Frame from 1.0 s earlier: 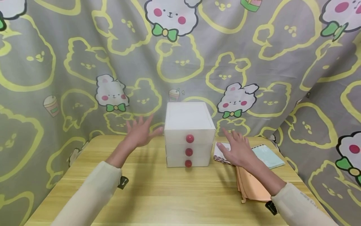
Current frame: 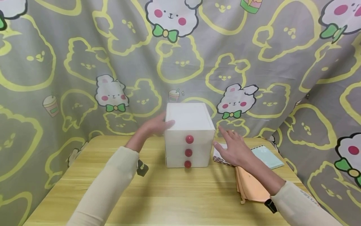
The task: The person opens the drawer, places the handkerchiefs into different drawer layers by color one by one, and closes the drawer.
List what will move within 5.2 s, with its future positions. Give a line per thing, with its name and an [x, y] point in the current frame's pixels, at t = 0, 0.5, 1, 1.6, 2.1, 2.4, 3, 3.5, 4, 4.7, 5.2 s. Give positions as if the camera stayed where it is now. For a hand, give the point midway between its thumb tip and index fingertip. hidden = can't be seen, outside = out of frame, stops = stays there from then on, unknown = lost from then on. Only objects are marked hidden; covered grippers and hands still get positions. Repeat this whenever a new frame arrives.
white drawer with red knob: [190, 137] [190, 137] [190, 137] [190, 137] [190, 137] [189, 138] [189, 137] [190, 141] [191, 150] [191, 158] [192, 158]
right hand: [218, 135] [218, 140] [207, 146] [192, 142] [189, 138] [189, 137] [188, 139] [188, 145] [189, 158] [190, 170] [191, 172]

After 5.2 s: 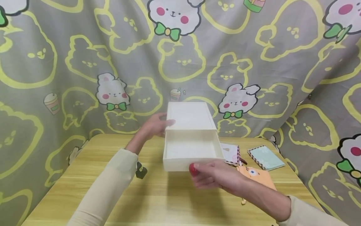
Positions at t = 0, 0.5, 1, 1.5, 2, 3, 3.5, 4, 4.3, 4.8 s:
orange handkerchief: [258, 180] [258, 180] [258, 180] [258, 180] [258, 180] [258, 180] [253, 183] [251, 182] [249, 182] [242, 178]
right hand: [193, 172] [205, 171] [222, 134] [240, 134] [260, 148] [268, 173] [266, 179] [266, 177] [265, 175] [262, 172]

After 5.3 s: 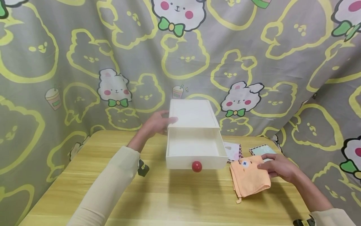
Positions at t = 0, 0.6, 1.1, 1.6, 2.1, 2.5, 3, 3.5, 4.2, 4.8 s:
orange handkerchief: [250, 176] [249, 159] [249, 132] [241, 114] [223, 115] [209, 123] [202, 131] [199, 136] [198, 140] [198, 142]
right hand: [260, 165] [260, 145] [260, 119] [253, 100] [233, 101] [216, 110] [211, 118] [211, 126] [210, 135] [210, 139]

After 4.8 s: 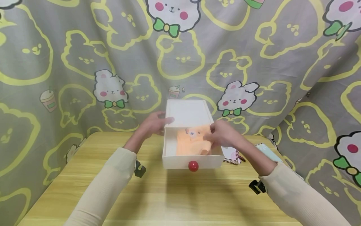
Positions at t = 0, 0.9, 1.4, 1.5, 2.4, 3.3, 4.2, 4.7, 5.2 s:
white drawer with red knob: [192, 156] [192, 156] [192, 156] [192, 156] [192, 156] [192, 156] [193, 154] [192, 149] [190, 141]
right hand: [206, 139] [201, 143] [200, 145] [200, 147] [203, 133] [193, 170] [192, 167] [191, 159] [190, 146]

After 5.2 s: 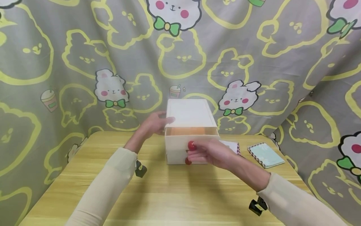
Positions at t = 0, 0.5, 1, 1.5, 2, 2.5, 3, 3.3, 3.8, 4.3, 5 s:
white drawer with red knob: [187, 153] [187, 153] [187, 153] [187, 153] [187, 153] [190, 148] [190, 148] [190, 151] [191, 159] [191, 167] [192, 170]
right hand: [191, 146] [190, 138] [190, 136] [194, 144] [194, 153] [188, 149] [188, 150] [188, 154] [189, 166] [191, 179] [192, 187]

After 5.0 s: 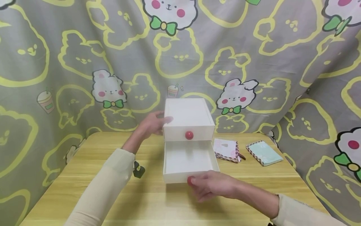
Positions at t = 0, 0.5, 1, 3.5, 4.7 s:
right hand: [191, 187] [202, 178] [220, 133] unknown

